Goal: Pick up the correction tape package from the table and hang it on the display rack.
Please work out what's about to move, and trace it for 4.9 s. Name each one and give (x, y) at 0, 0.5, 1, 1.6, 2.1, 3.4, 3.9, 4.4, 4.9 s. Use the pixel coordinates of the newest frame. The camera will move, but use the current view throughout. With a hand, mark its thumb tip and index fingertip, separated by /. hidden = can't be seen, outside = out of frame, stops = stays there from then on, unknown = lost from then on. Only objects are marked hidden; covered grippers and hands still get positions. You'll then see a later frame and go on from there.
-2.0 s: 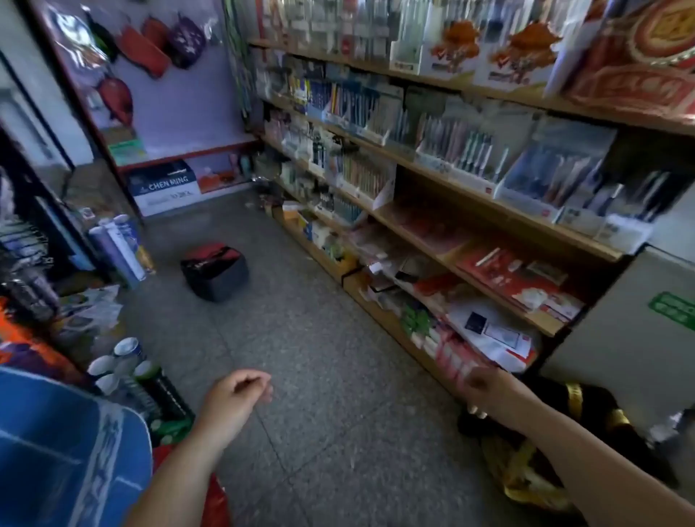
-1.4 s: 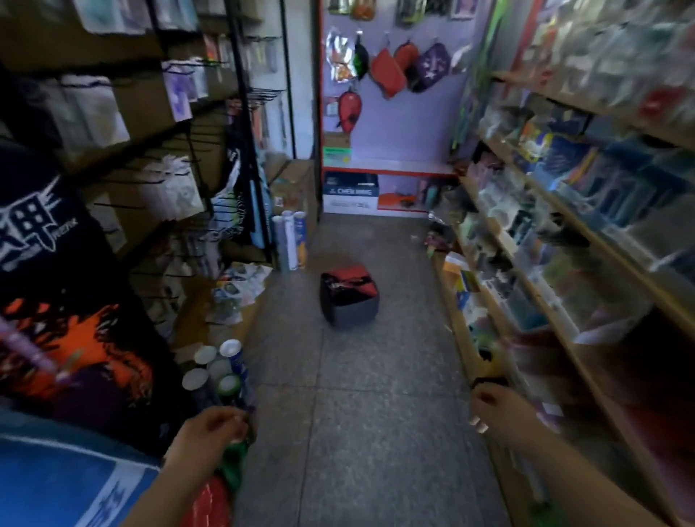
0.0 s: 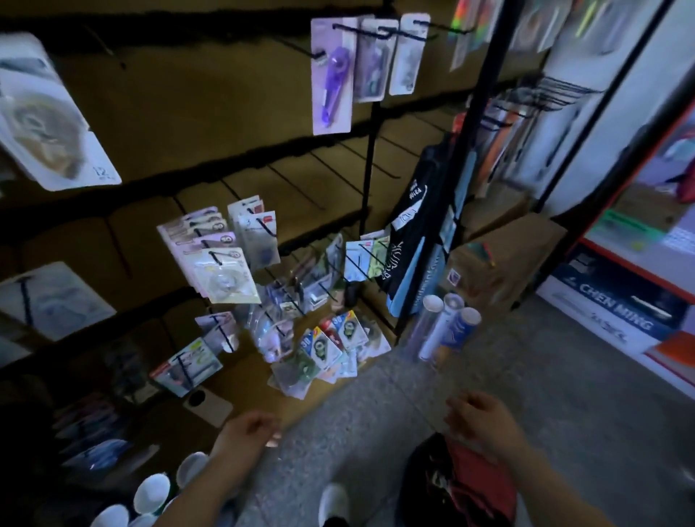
blue and white '30' correction tape pack: (350, 329) (350, 329) (350, 329) (350, 329) (350, 329) (346, 329) (343, 332) (346, 319) (320, 337)
purple correction tape on pink card: hidden hidden hidden hidden hidden hidden hidden (333, 319) (304, 332)
left hand: (269, 426)/(279, 429) (258, 369)/(265, 366) (288, 351)/(297, 339) (280, 410)/(286, 401) (282, 430)/(288, 423) (334, 353)/(322, 353) (328, 359)/(319, 354) (323, 360)/(318, 355) (310, 364)/(305, 367)
right hand: (453, 408)/(451, 418) (383, 309)/(382, 313) (356, 294)/(359, 291) (327, 357)/(328, 359) (305, 383)/(310, 385) (349, 331)/(353, 325) (343, 334)/(344, 332) (351, 324)/(349, 323) (328, 339)/(323, 339)

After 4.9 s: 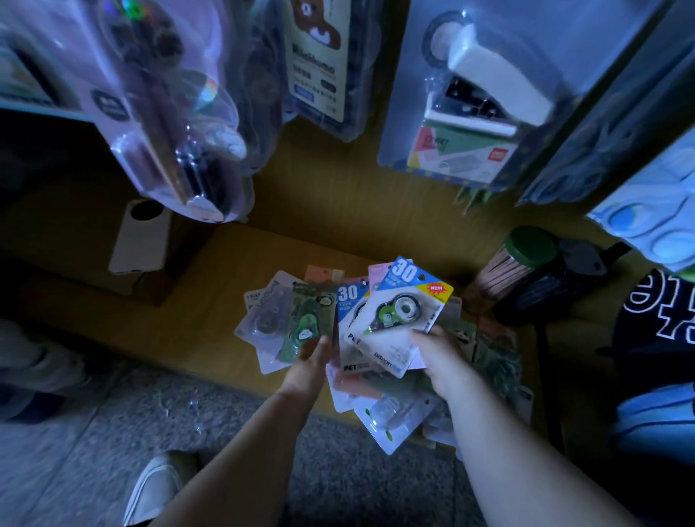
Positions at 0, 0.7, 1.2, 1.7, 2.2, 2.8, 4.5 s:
blue and white '30' correction tape pack: (399, 315) (388, 334) (409, 360) (482, 386) hidden hidden hidden
blue and white '30' correction tape pack: (353, 323) (339, 317) (358, 279) (348, 260) hidden hidden hidden
purple correction tape on pink card: (378, 277) (354, 295) (358, 322) (362, 446) hidden hidden hidden
left hand: (326, 340)/(321, 334) (357, 326)/(361, 336) (392, 331)/(397, 327) (395, 383)/(381, 366) unknown
right hand: (407, 334)/(399, 325) (403, 349)/(405, 338) (431, 384)/(417, 372) (518, 425)/(515, 420) unknown

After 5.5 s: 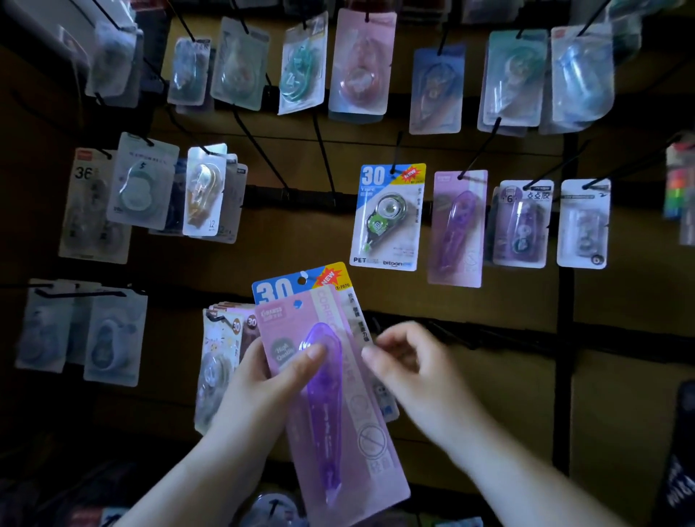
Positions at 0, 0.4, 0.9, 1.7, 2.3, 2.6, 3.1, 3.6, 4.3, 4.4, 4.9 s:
blue and white '30' correction tape pack: (320, 310) (344, 335) (441, 421) (538, 456) (455, 397) (410, 382) (388, 390) (378, 386) (423, 265) (417, 234) (397, 185)
purple correction tape on pink card: (329, 407) (398, 429) (585, 441) outside (625, 228) (557, 176) (498, 212) (462, 227) (518, 183) stops
left hand: (322, 352)/(320, 327) (344, 348)/(347, 345) (416, 408)/(417, 393) (491, 437)/(492, 429) (422, 380)/(423, 370) (383, 367)/(383, 360) (371, 381)/(370, 371) (367, 384)/(366, 373) (412, 309)/(387, 253) (401, 274)/(380, 214) (386, 213)/(368, 175)
right hand: (356, 346)/(371, 349) (378, 423)/(401, 392) (564, 454)/(572, 461) outside (577, 245)/(582, 244) (538, 194)/(542, 193) (501, 230)/(493, 235) (469, 251)/(472, 241) (439, 213)/(438, 235) (440, 185)/(438, 205) (417, 205)/(431, 166)

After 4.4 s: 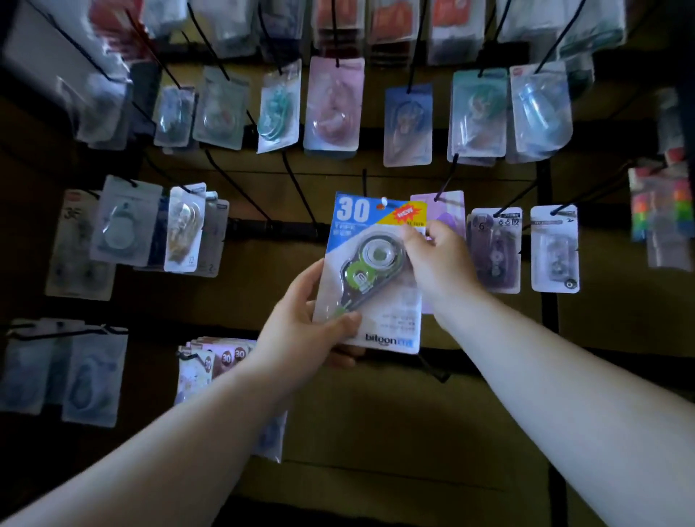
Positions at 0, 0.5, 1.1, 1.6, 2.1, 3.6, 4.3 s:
blue and white '30' correction tape pack: (371, 272) (358, 222) (363, 245) (360, 247) (355, 292) hidden hidden
left hand: (360, 310)/(340, 251) (350, 249)/(334, 211) (345, 277)/(335, 241) (325, 283)/(316, 269) outside unknown
right hand: (399, 221)/(398, 240) (381, 239)/(395, 201) (385, 256)/(392, 220) (376, 267)/(387, 252) (361, 439)/(357, 465) unknown

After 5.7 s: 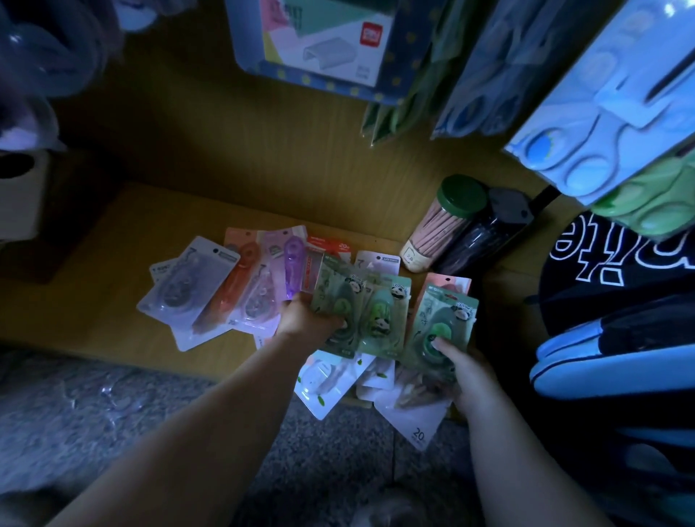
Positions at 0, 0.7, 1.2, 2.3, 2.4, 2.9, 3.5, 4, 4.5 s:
green panda correction tape pack: (340, 306) (335, 312) (323, 299) (340, 318) (386, 371) hidden hidden hidden hidden
green panda correction tape pack: (440, 331) (454, 309) (373, 323) (479, 461) hidden hidden hidden hidden hidden
orange correction tape pack: (445, 285) (421, 278) (352, 287) hidden hidden hidden hidden hidden hidden
left hand: (343, 321)/(321, 303) (342, 332)/(328, 323) (334, 293)/(330, 307) (484, 440)/(417, 335) unknown
right hand: (426, 335)/(430, 338) (447, 323)/(441, 311) (368, 332)/(379, 321) (413, 434)/(466, 381) unknown

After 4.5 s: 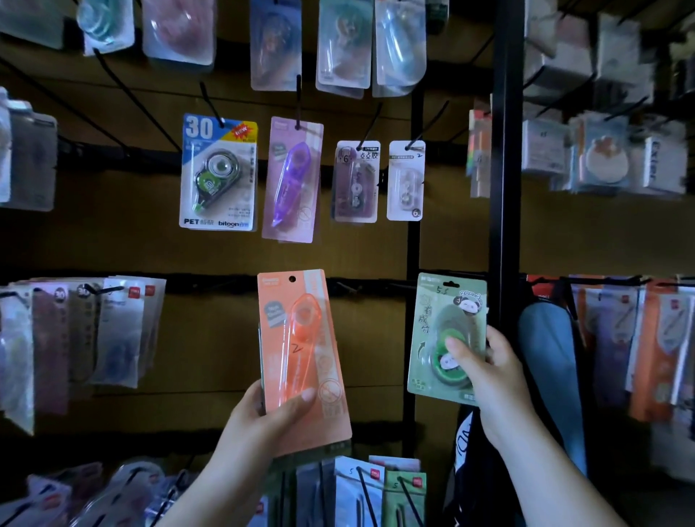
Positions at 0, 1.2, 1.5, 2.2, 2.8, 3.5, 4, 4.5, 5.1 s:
green panda correction tape pack: (313, 452) (325, 458) (325, 454) (307, 438) (284, 394) (281, 394) (261, 395) (260, 396) (259, 403)
green panda correction tape pack: (447, 338) (445, 343) (426, 334) (402, 323) stops
orange correction tape pack: (303, 360) (319, 359) (317, 358) (308, 349) (330, 360) (378, 363) (369, 357) (365, 363) (371, 368)
left hand: (319, 404)/(308, 374) (329, 399)/(323, 371) (330, 398)/(322, 372) (321, 387)/(310, 359) (324, 398)/(319, 378) (273, 377)/(282, 379) (252, 382)/(263, 383) (251, 389)/(262, 385) (248, 394)/(261, 390)
right hand: (441, 338)/(451, 325) (441, 339)/(441, 331) (422, 329)/(425, 326) (398, 372)/(425, 349) (350, 370)/(352, 385) (403, 371)/(404, 378) (396, 372)/(397, 379) (387, 377)/(385, 388) (391, 381)/(392, 393)

